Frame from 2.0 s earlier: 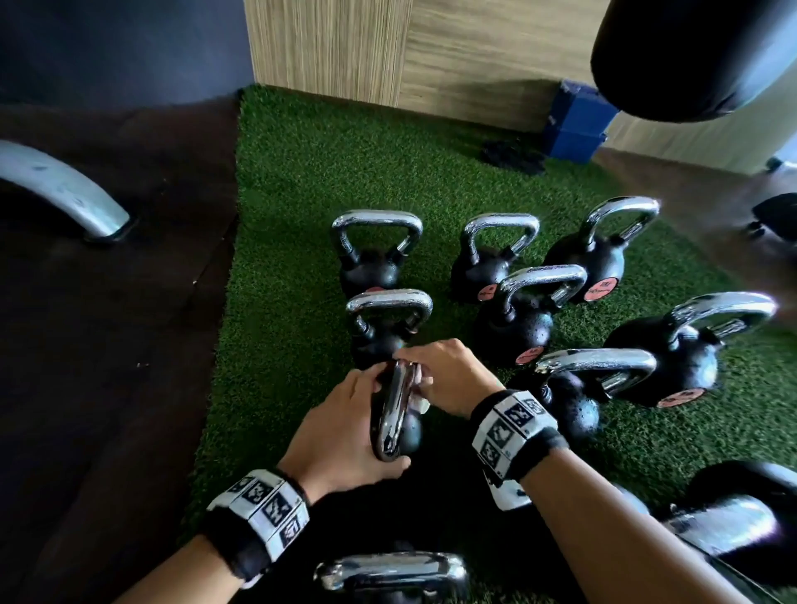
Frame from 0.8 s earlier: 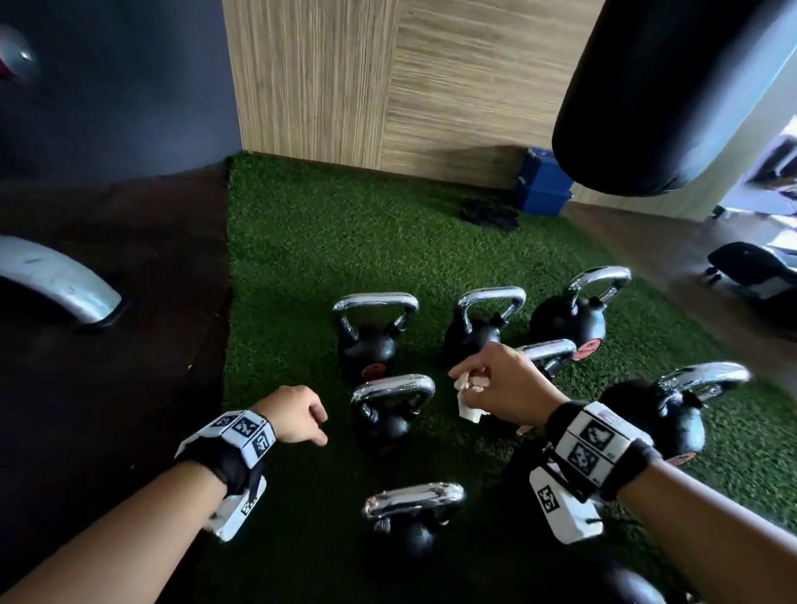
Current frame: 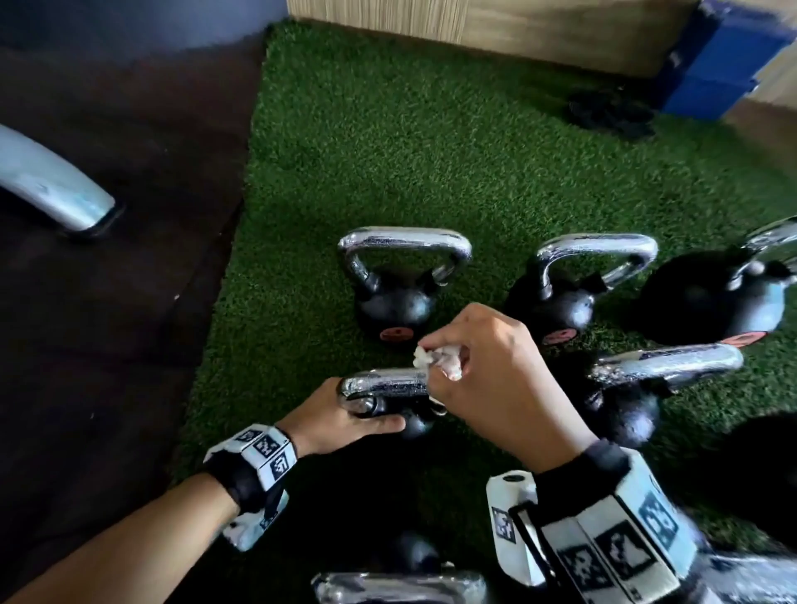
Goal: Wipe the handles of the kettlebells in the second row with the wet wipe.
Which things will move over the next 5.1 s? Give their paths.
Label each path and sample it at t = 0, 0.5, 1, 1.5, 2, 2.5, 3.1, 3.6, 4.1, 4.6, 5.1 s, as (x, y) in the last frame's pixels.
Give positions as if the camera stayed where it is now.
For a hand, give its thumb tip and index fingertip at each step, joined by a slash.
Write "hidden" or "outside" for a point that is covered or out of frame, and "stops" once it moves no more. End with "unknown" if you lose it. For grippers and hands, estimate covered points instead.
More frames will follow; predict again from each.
white wet wipe: (440, 362) (414, 374) (460, 389) (470, 415) (484, 370) (408, 346) (422, 385) (356, 387) (352, 411) (364, 359) (389, 358)
black kettlebell with chrome handle: (392, 405) (396, 404) (402, 403) (404, 404) (403, 414) (403, 414) (418, 412) (409, 413) (408, 407) (403, 397) (407, 395)
left hand: (400, 425)/(400, 387) (403, 420)/(403, 380) (401, 424)/(401, 383) (396, 424)/(396, 382) (345, 409)/(373, 380) (393, 331)/(417, 335) (424, 381)/(430, 363) (344, 389)/(359, 360) (349, 415)/(361, 404) (362, 359)/(370, 350) (390, 360)/(388, 350)
right hand: (435, 370)/(420, 347) (402, 364)/(398, 357) (462, 368)/(464, 388) (467, 402)/(462, 397) (485, 368)/(482, 359) (408, 355)/(427, 326) (427, 430)/(440, 402) (415, 420)/(439, 410) (417, 419)/(440, 406) (443, 445)/(445, 448) (410, 402)/(410, 382)

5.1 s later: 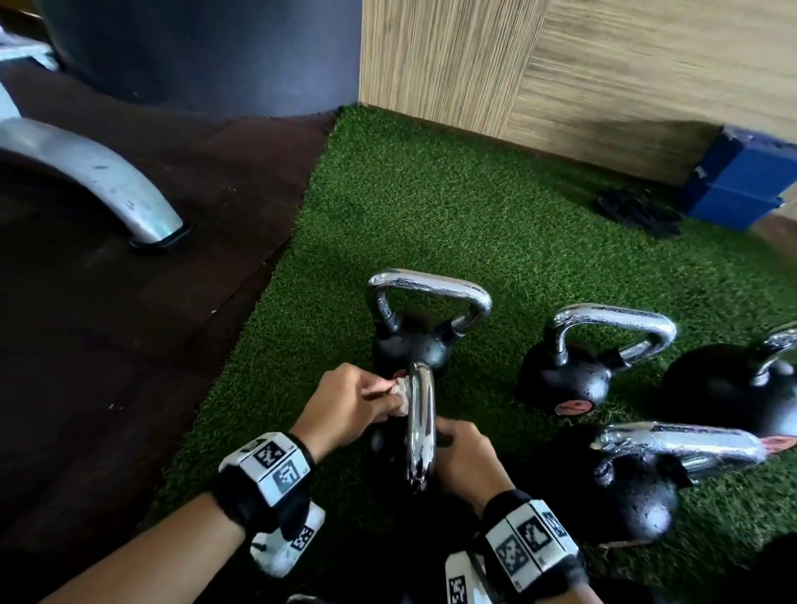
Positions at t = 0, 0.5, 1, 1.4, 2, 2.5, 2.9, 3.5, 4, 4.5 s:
white wet wipe: (398, 396) (409, 375) (414, 446) (404, 488) (393, 360) (429, 362) (446, 399) (431, 382) (411, 368) (396, 397)
black kettlebell with chrome handle: (411, 436) (412, 433) (415, 437) (418, 438) (412, 442) (412, 442) (418, 432) (410, 426) (404, 416) (403, 416)
left hand: (400, 398)/(399, 388) (410, 376)/(415, 359) (410, 445)/(406, 433) (411, 489)/(407, 472) (383, 359)/(390, 346) (392, 396)/(403, 353) (442, 488)/(401, 376) (407, 470)/(433, 399) (411, 465)/(409, 437) (410, 457)/(436, 409)
right hand: (413, 444)/(415, 425) (411, 442)/(418, 439) (405, 440)/(416, 435) (407, 442)/(416, 434) (419, 372)/(416, 339) (434, 368)/(434, 349) (440, 396)/(445, 388) (425, 383)/(434, 363) (411, 379)/(409, 356) (394, 413)/(408, 394)

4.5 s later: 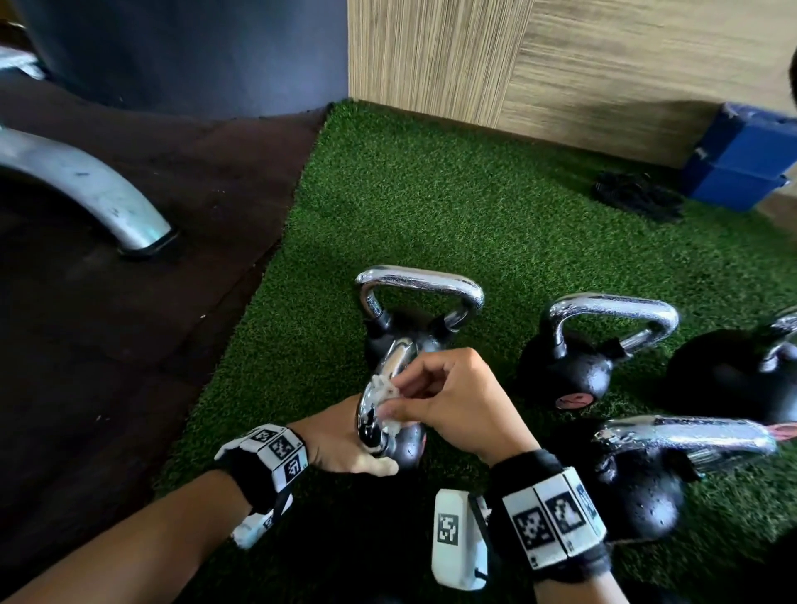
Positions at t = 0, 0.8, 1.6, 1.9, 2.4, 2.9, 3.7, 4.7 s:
white wet wipe: (384, 399) (396, 453) (395, 443) (411, 409) (425, 388) (432, 386) (457, 446) (434, 261)
black kettlebell with chrome handle: (394, 417) (393, 424) (395, 428) (394, 429) (397, 430) stops
left hand: (404, 459)/(430, 408) (395, 476)/(414, 420) (388, 481)/(410, 403) (391, 483)/(430, 401) (388, 488)/(424, 402) (395, 487)/(427, 393) (355, 457)/(351, 420) (408, 340)/(388, 321)
right hand: (382, 415)/(397, 395) (397, 438)/(385, 441) (394, 432)/(387, 421) (395, 429)/(415, 411) (413, 395)/(423, 393) (423, 389)/(428, 401) (442, 419)/(442, 413) (439, 258)/(432, 240)

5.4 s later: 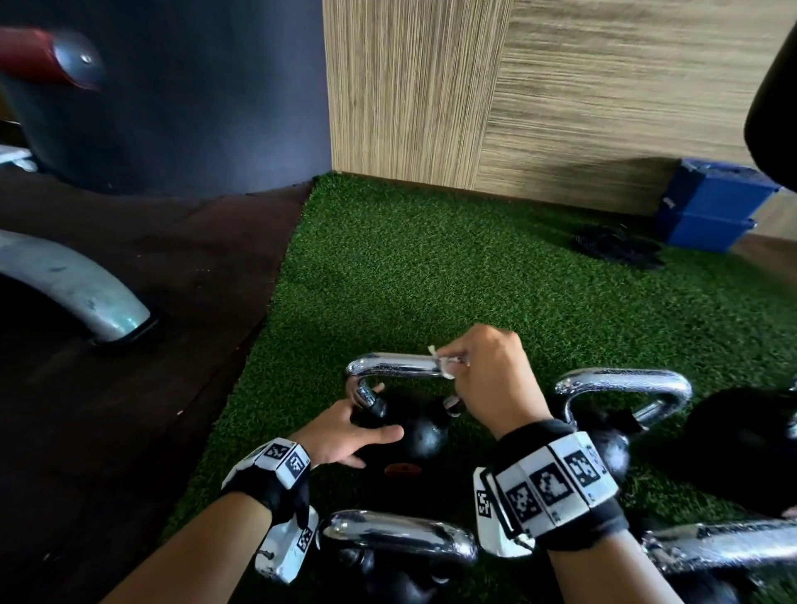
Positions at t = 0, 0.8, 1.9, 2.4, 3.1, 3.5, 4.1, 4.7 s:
white wet wipe: (445, 362) (470, 416) (411, 335) (423, 364) (359, 351) (344, 387) (383, 348) (401, 337)
left hand: (402, 433)/(386, 386) (402, 433)/(390, 391) (410, 330)/(416, 317) (412, 361)/(420, 353) (340, 369)/(353, 355) (349, 408)/(368, 396) (396, 361)/(387, 386) (404, 355)/(404, 362)
right hand: (450, 360)/(439, 352) (475, 412)/(467, 396) (420, 334)/(442, 313) (430, 432)/(444, 417) (431, 418)/(444, 411) (430, 421)/(444, 403) (458, 464)/(451, 458) (411, 422)/(418, 390)

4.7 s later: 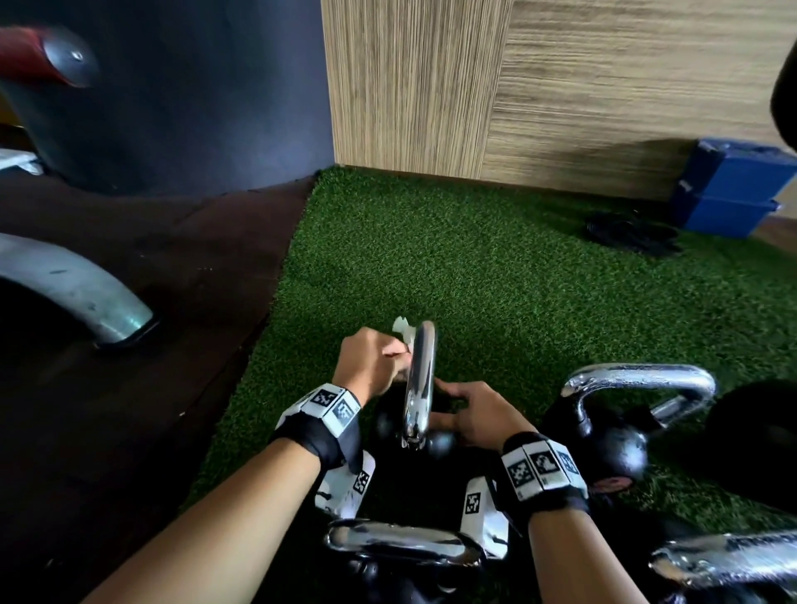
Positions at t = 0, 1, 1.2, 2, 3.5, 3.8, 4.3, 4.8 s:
white wet wipe: (403, 334) (432, 328) (420, 354) (393, 435) (436, 370) (440, 354) (440, 333) (424, 347)
left hand: (407, 352)/(407, 359) (414, 359)/(415, 350) (409, 387)/(406, 380) (389, 432)/(394, 442) (425, 457)/(427, 388) (427, 460)/(438, 394) (418, 454)/(422, 394) (422, 440)/(415, 400)
right hand: (415, 422)/(422, 387) (420, 419)/(419, 385) (419, 422)/(419, 391) (429, 421)/(426, 394) (434, 371)/(435, 362) (435, 353)/(442, 337) (443, 332)/(438, 310) (421, 348)/(416, 328)

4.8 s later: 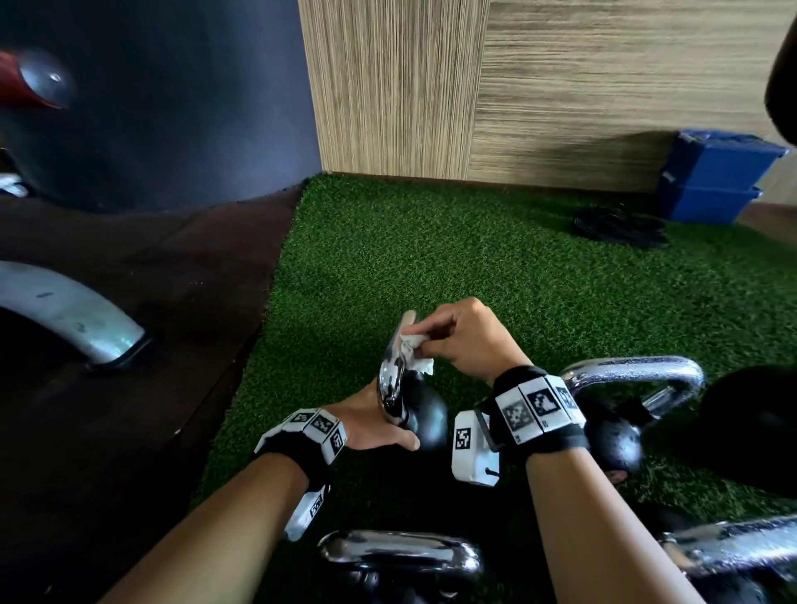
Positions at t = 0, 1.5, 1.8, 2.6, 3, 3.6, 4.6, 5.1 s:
white wet wipe: (416, 352) (405, 409) (409, 399) (424, 360) (427, 352) (428, 376) (442, 381) (581, 338)
black kettlebell with chrome handle: (408, 392) (406, 399) (408, 399) (410, 399) (410, 399) (412, 409) (394, 414) (395, 421)
left hand: (419, 445)/(411, 405) (407, 462)/(404, 435) (405, 465)/(414, 399) (409, 467)/(408, 406) (409, 466)/(406, 406) (419, 485)/(428, 410) (354, 389)/(411, 337) (455, 370)/(482, 317)
right hand: (413, 353)/(407, 334) (395, 417)/(383, 412) (400, 404)/(383, 390) (415, 366)/(425, 359) (423, 344)/(434, 352) (422, 363)/(433, 370) (458, 370)/(464, 368) (573, 338)/(569, 324)

